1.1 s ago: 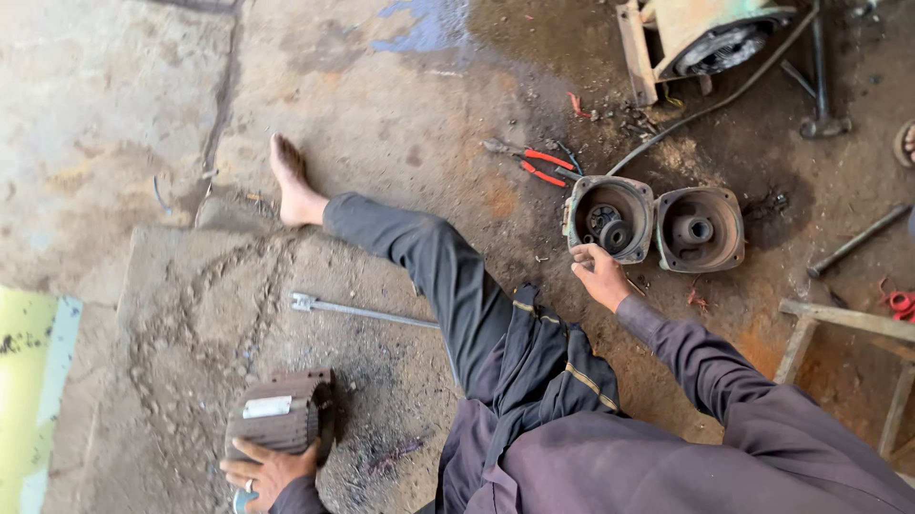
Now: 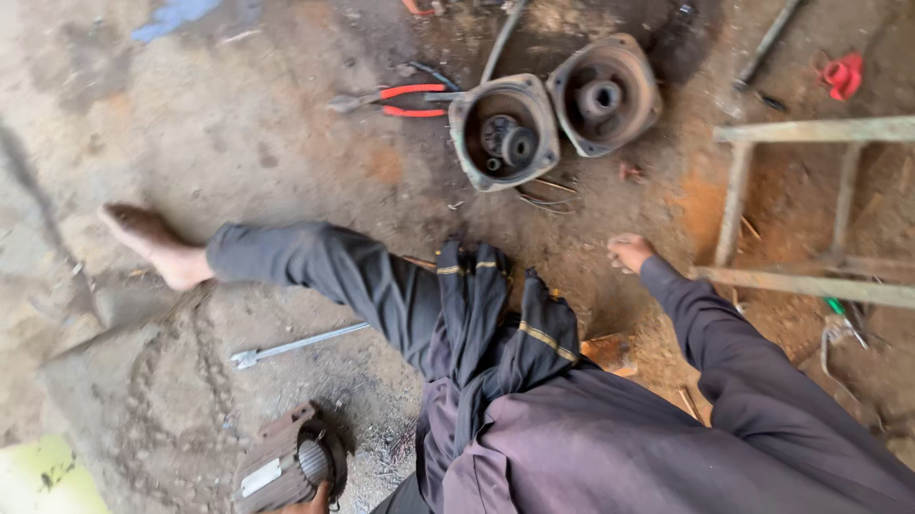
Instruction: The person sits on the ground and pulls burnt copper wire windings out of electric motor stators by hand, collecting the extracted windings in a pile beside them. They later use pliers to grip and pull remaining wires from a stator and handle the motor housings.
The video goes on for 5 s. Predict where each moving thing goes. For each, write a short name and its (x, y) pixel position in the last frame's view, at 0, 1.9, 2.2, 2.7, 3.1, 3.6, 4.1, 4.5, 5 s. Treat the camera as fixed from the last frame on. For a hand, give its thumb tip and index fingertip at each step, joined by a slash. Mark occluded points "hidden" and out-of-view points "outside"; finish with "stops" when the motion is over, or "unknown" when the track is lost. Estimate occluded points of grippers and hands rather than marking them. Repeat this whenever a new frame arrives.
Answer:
ribbed motor stator housing with blue capacitor: (290, 464) outside outside (285, 511) (249, 501) (252, 495) outside outside outside
pink-handled pliers: hidden hidden hidden (267, 148) (267, 148) (300, 239) (308, 366) outside outside
left hand: (327, 461)/(220, 504) (323, 478)/(244, 508) (338, 459)/(321, 477) (358, 442)/(294, 502) (312, 491)/(239, 506) (309, 500)/(245, 505) (313, 443)/(254, 485) (301, 423)/(266, 406) (255, 441)/(161, 469)
right hand: (593, 234)/(591, 233) outside (292, 506)/(271, 513) (270, 322)/(264, 322) (411, 147)/(386, 110) (376, 174)/(369, 154) (407, 206)/(412, 206) (327, 374)/(339, 376) (395, 386)/(396, 381)

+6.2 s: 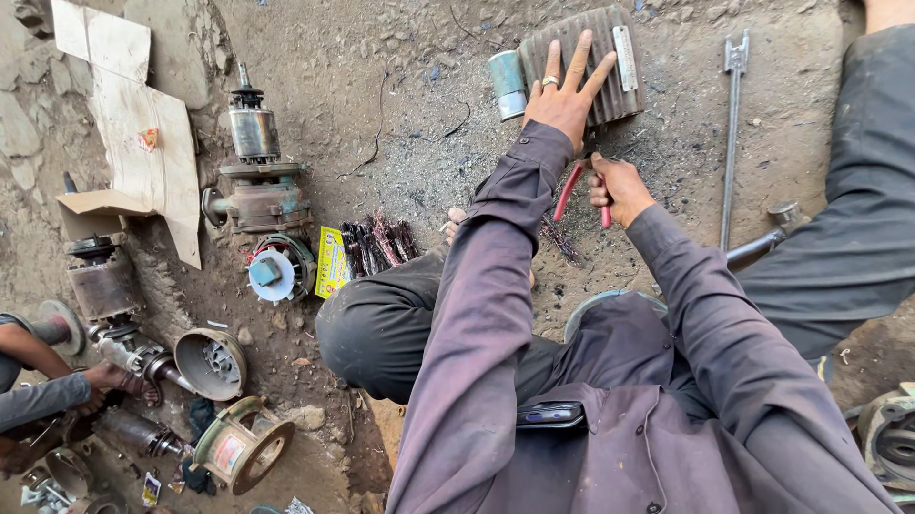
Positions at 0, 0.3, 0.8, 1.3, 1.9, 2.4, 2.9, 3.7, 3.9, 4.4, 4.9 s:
ribbed motor stator housing with blue capacitor: (580, 71) (581, 68) (584, 69) (581, 42) (608, 82) (638, 166) (630, 168) (630, 159) (630, 164) stops
pink-handled pliers: (586, 178) (586, 182) (594, 185) (610, 149) (637, 162) (654, 221) (658, 230) (640, 223) (639, 228) (681, 275) (706, 273)
left hand: (564, 113)/(630, 31) (562, 115)/(629, 32) (564, 91)/(632, 24) (557, 62)/outside (593, 93)/(629, 16) (623, 137)/(631, 88) (597, 182)/(566, 161) (596, 186)/(572, 165) (596, 185)/(572, 163) (628, 190)/(624, 160) (654, 242)/(661, 217)
right hand: (580, 143)/(568, 155) (563, 157)/(582, 145) (562, 160)/(566, 169) (573, 151)/(583, 163) (625, 197)/(629, 207) (647, 265)/(643, 269) (664, 291)/(665, 291) (674, 304)/(684, 294) (666, 297)/(675, 286) (717, 318)/(710, 300) (721, 300)/(709, 289)

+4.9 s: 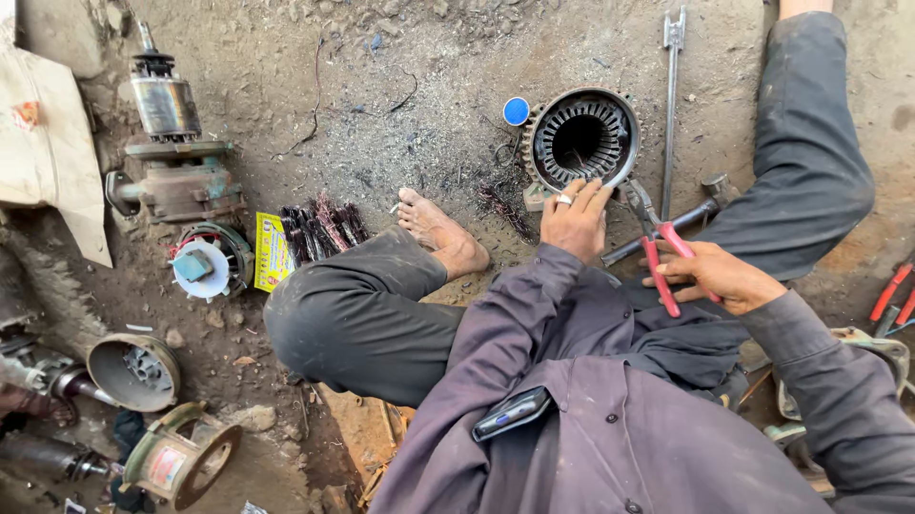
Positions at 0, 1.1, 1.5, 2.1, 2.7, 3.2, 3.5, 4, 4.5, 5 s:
ribbed motor stator housing with blue capacitor: (580, 140) (592, 151) (592, 151) (592, 151) (599, 144) (600, 141) (597, 138) stops
pink-handled pliers: (658, 240) (673, 195) (665, 204) (653, 217) (657, 190) (661, 186) (667, 193) (769, 205) (730, 212) (620, 261)
small strand of copper wires: hidden (600, 197) (601, 198) (593, 196) (598, 188) (595, 182) (600, 187) (671, 200) (696, 127) (565, 208)
left hand: (602, 214)/(608, 189) (612, 221)/(605, 205) (612, 220)/(603, 205) (573, 197)/(571, 186) (556, 146)/(525, 126) (555, 147)/(527, 127) (552, 147)/(526, 126) (551, 146)/(525, 126) (510, 163)/(490, 143) (593, 224)/(616, 212)
right hand: (661, 266)/(650, 256) (703, 214)/(705, 216) (673, 230)/(690, 240) (683, 245)/(683, 237) (707, 187)/(715, 176) (694, 201)/(713, 182) (697, 215)/(699, 182) (788, 201)/(780, 170) (707, 237)/(732, 219) (617, 286)/(623, 258)

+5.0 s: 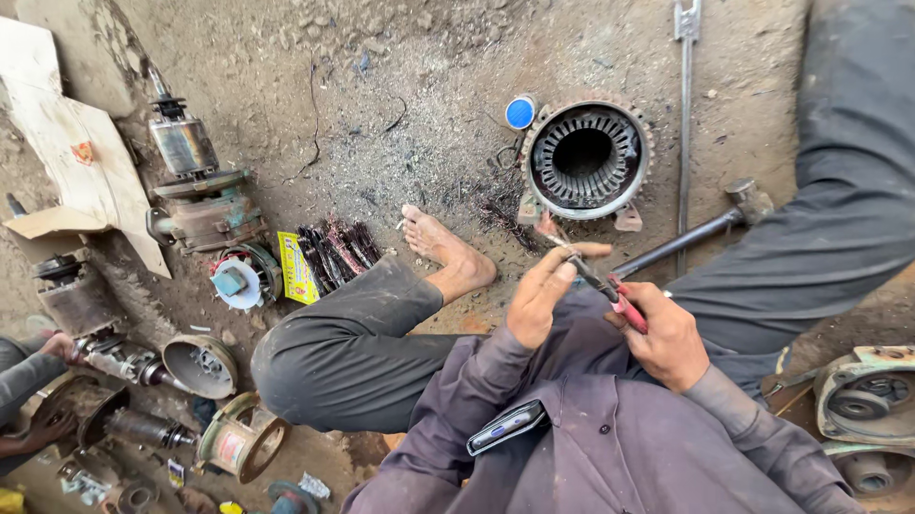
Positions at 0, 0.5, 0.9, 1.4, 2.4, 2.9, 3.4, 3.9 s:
pink-handled pliers: (612, 293) (558, 278) (635, 282) (758, 370) (826, 299) (826, 299) hidden hidden
small strand of copper wires: (555, 236) (493, 263) (551, 244) (487, 217) (446, 229) (485, 214) (488, 213) (455, 206)
left hand: (568, 269)/(599, 251) (477, 252)/(483, 241) (532, 246)/(490, 194) (489, 228)/(495, 212) (469, 250)/(463, 235) (500, 237)/(490, 222) (495, 234)/(483, 220) (452, 230)/(453, 212)
right hand: (613, 314)/(620, 285) (585, 312)/(572, 281) (646, 323)/(631, 309) (743, 403)/(724, 374) (681, 291)/(690, 280) (804, 304)/(818, 295) unknown

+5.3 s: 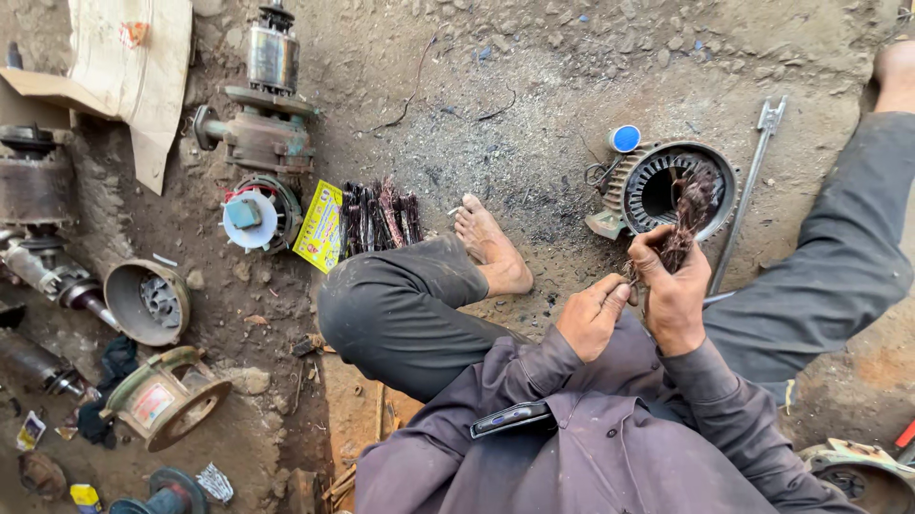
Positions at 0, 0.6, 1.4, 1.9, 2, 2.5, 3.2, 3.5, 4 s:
ribbed motor stator housing with blue capacitor: (672, 191) (672, 191) (672, 191) (672, 191) (672, 191) (666, 198) (655, 226) (654, 236) hidden
bundle of burnt copper windings: (683, 221) (609, 217) (338, 231) hidden hidden hidden hidden hidden hidden
left hand: (626, 291)/(627, 298) (597, 240)/(606, 220) (366, 221)/(343, 210) (328, 262)/(334, 246) (456, 269)/(446, 244) (655, 159)/(646, 125) (622, 199)/(630, 175) (631, 196)/(639, 166) unknown
right hand: (637, 248)/(651, 238) (617, 259)/(627, 220) unknown

